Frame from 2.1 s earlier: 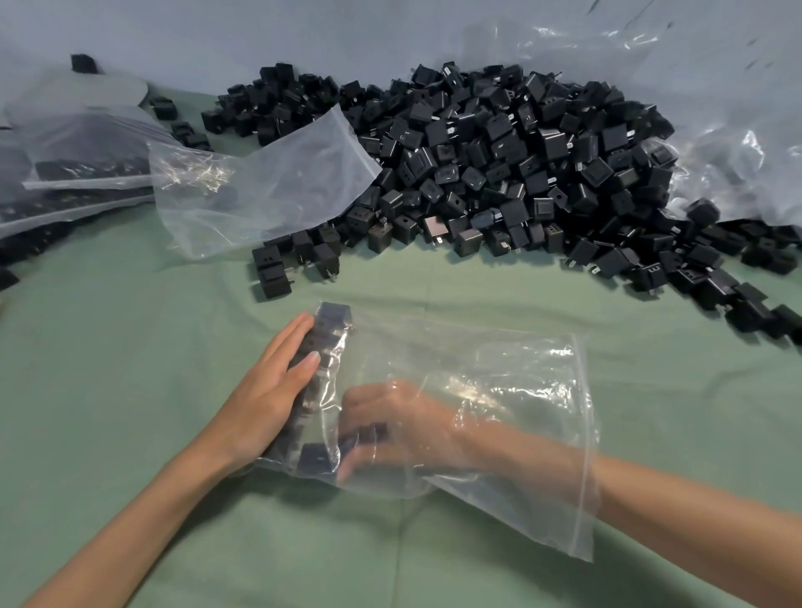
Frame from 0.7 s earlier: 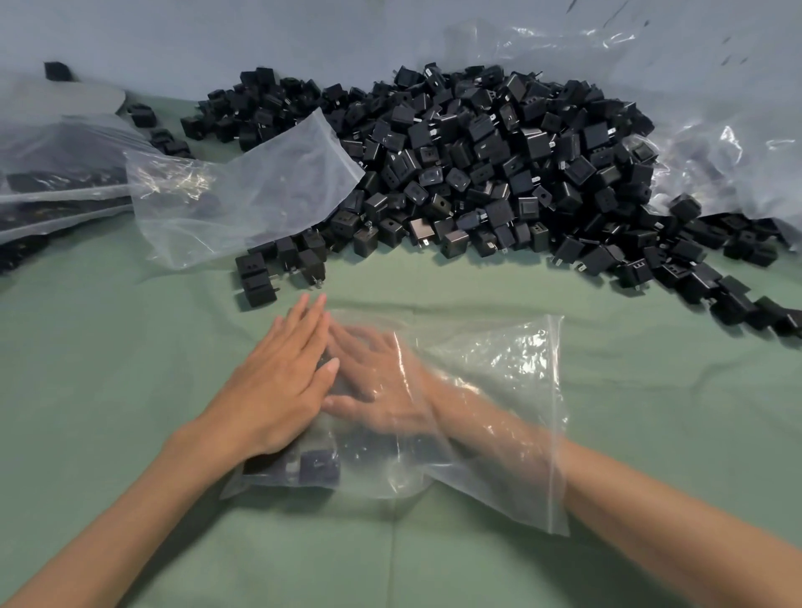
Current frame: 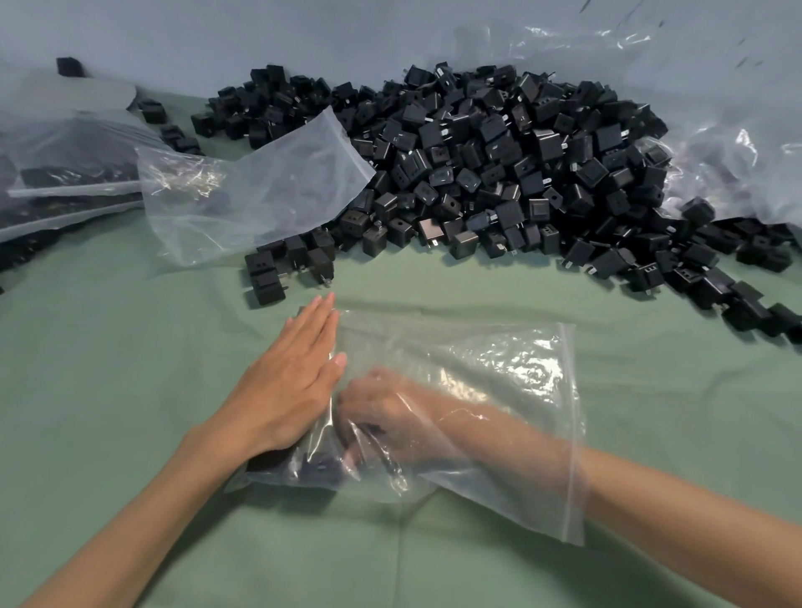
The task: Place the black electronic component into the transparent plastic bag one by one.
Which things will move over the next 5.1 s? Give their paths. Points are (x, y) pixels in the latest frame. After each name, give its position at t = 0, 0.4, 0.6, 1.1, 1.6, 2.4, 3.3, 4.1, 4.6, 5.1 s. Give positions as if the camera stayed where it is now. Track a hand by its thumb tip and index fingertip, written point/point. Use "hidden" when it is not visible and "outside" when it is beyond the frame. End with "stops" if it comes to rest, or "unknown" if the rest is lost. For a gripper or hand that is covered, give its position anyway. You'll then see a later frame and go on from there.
transparent zip bag with rows of black components: (416, 419) (418, 414) (418, 415) (419, 417) (411, 415) (415, 414) (422, 414) (423, 421) (432, 415) (426, 417)
black cube-shaped component: (464, 243) (464, 243) (464, 243) (460, 238) (591, 393) (600, 421) (352, 418) (335, 442) hidden hidden
black cube-shaped component: (494, 244) (494, 244) (494, 244) (494, 244) (494, 244) (494, 244) (494, 244) (494, 244) (494, 244) (550, 286)
left hand: (339, 348)/(335, 296) (342, 353)/(332, 295) (346, 357)/(329, 293) (343, 355)/(328, 293) (347, 355)/(331, 293) (349, 358)/(332, 292) (343, 353)/(334, 297) (338, 348)/(324, 287) (356, 367)/(322, 297) (356, 371)/(320, 298)
right hand: (338, 380)/(296, 409) (348, 376)/(349, 338) (561, 388)/(537, 383) (438, 262)/(456, 249) (581, 410)/(557, 386) (605, 397)/(551, 412) (353, 418)/(333, 393) (335, 439)/(349, 429) (517, 406)/(502, 422) (482, 248)/(493, 240)

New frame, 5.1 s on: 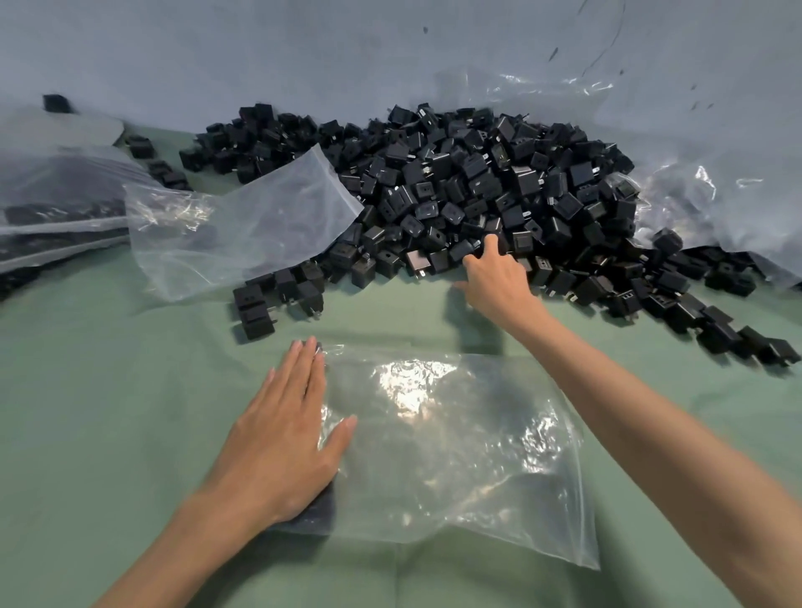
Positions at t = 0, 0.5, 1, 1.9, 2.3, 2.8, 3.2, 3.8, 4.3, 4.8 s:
black cube-shaped component: (537, 316) (594, 358) (457, 407) (325, 446) (331, 445) hidden hidden hidden (323, 447) (323, 447)
black cube-shaped component: hidden (545, 277) (545, 277) (545, 277) (545, 277) (545, 277) (545, 277) (586, 387) (373, 416) (336, 416)
left hand: (348, 406)/(311, 333) (350, 403)/(312, 334) (319, 387)/(318, 335) (316, 377)/(319, 332) (326, 388)/(313, 333) (332, 396)/(311, 335) (323, 392)/(308, 335) (331, 393)/(311, 333) (320, 381)/(317, 335) (303, 380)/(316, 334)
right hand: (468, 277)/(478, 270) (578, 356)/(585, 349) (451, 428)/(429, 402) (339, 443)/(342, 427) (345, 433)/(352, 442) (328, 442)/(341, 434) (552, 294)/(541, 293) (545, 392)/(552, 401) (363, 423)/(342, 371) (336, 386)/(318, 382)

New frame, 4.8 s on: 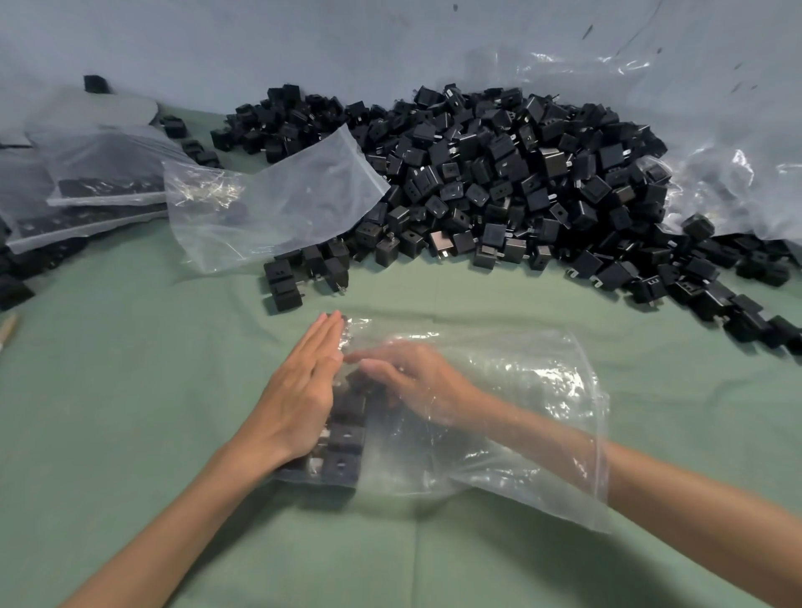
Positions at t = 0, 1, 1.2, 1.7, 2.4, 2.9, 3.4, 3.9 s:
black cube-shaped component: (363, 380) (371, 390) (384, 394) (375, 400) (368, 399) hidden hidden hidden
black cube-shaped component: (540, 257) (540, 257) (540, 257) (540, 257) (540, 257) (540, 257) (541, 255) (599, 312)
left hand: (332, 347)/(343, 306) (357, 359)/(341, 304) (357, 371)/(341, 311) (361, 365)/(344, 309) stops
right hand: (361, 355)/(344, 352) (358, 387)/(361, 388) (351, 400)/(360, 392) (345, 422)/(365, 400) (335, 465)/(370, 410) (374, 415)/(377, 407) (538, 257)/(542, 244) (575, 317)/(586, 309)

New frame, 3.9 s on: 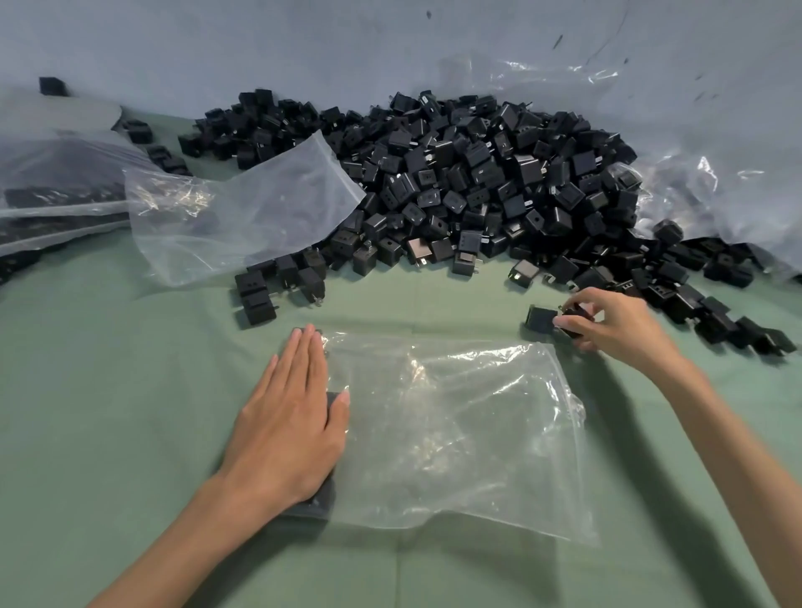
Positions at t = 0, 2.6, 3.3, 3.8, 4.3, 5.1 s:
black cube-shaped component: (576, 318) (337, 385) (337, 385) (337, 385) (337, 385) hidden
black cube-shaped component: (541, 321) (541, 321) (510, 414) (500, 396) (393, 382) (348, 368)
left hand: (338, 381)/(304, 321) (349, 388)/(328, 323) (352, 383)/(325, 322) (354, 387)/(324, 324) (351, 389)/(324, 320) (353, 391)/(329, 324)
right hand: (553, 323)/(564, 315) (579, 335)/(560, 321) (509, 417)/(495, 418) (509, 458)/(474, 412) (389, 401)/(380, 374) (379, 384)/(348, 351)

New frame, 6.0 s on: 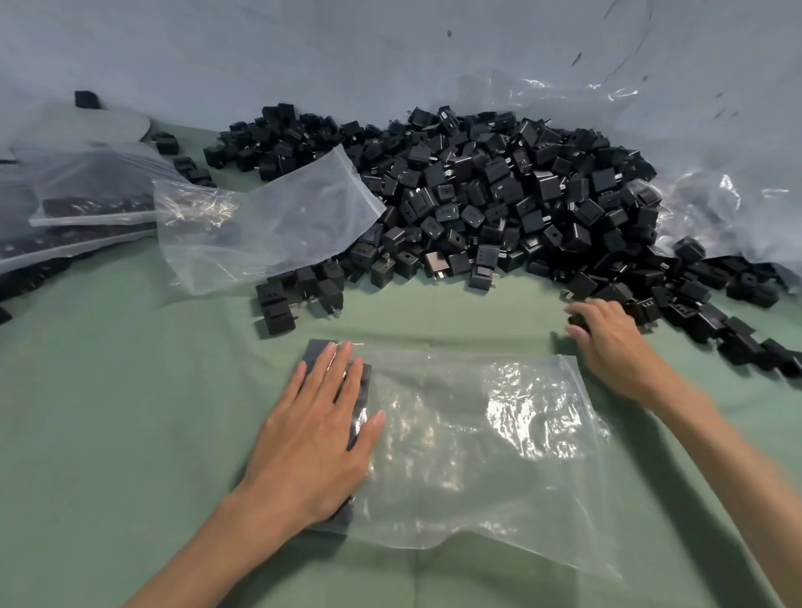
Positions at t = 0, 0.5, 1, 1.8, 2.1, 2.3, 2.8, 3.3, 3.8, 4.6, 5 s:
black cube-shaped component: (580, 321) (498, 413) (383, 372) (385, 374) (384, 372) (388, 363) (378, 359) (374, 363) (371, 360) stops
left hand: (375, 413)/(354, 341) (375, 410)/(358, 338) (377, 403)/(359, 336) (374, 407)/(359, 335) (375, 405)/(360, 335) (376, 403)/(362, 335) (378, 407)/(354, 333) (372, 374)/(365, 342) (362, 368)/(364, 332) (374, 354)/(377, 336) (377, 362)/(369, 340)
right hand: (567, 325)/(569, 307) (487, 438)/(460, 381) (380, 380)/(384, 375) (404, 380)/(392, 362) (389, 371)/(395, 357) (389, 368)/(399, 368) (389, 373)/(382, 367) (398, 390)/(373, 343) (393, 389)/(372, 339) (396, 397)/(369, 354) (393, 393)/(368, 363)

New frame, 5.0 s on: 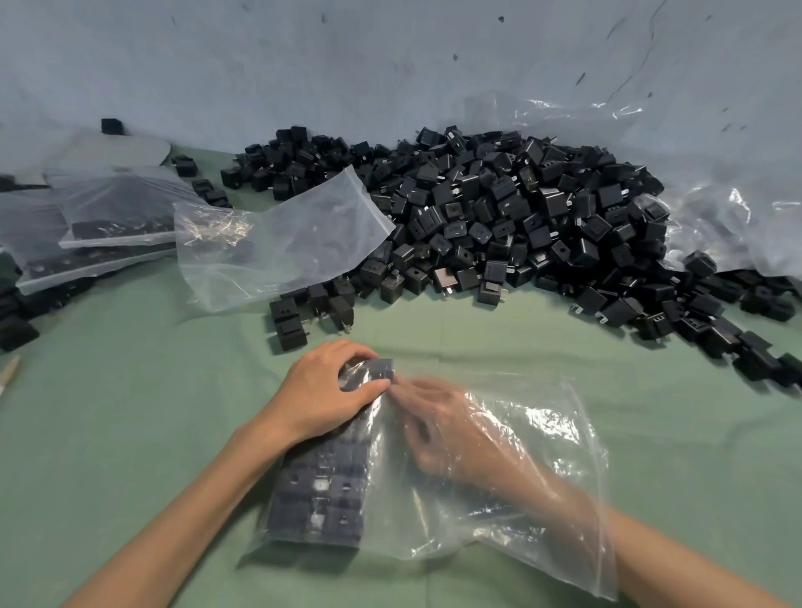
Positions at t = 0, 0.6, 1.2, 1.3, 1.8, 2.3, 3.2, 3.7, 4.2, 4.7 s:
black cube-shaped component: (378, 371) (375, 368) (370, 374) (373, 375) (371, 373) (369, 375) (365, 376) (361, 388) hidden hidden
left hand: (387, 377)/(379, 355) (379, 378)/(376, 352) (385, 394)/(381, 358) (388, 401)/(384, 361) (377, 394)/(350, 383) (376, 395)/(355, 383) (388, 377)/(384, 363) (403, 386)/(406, 372) (397, 378)/(400, 367) (398, 389)/(403, 350)
right hand: (403, 408)/(378, 379) (393, 375)/(386, 372) (383, 404)/(370, 388) (381, 405)/(378, 400) (386, 371)/(386, 374) (384, 379)/(389, 392) (359, 404)/(363, 425) (364, 448)/(366, 397) (371, 372)/(367, 365) (498, 295)/(493, 278)

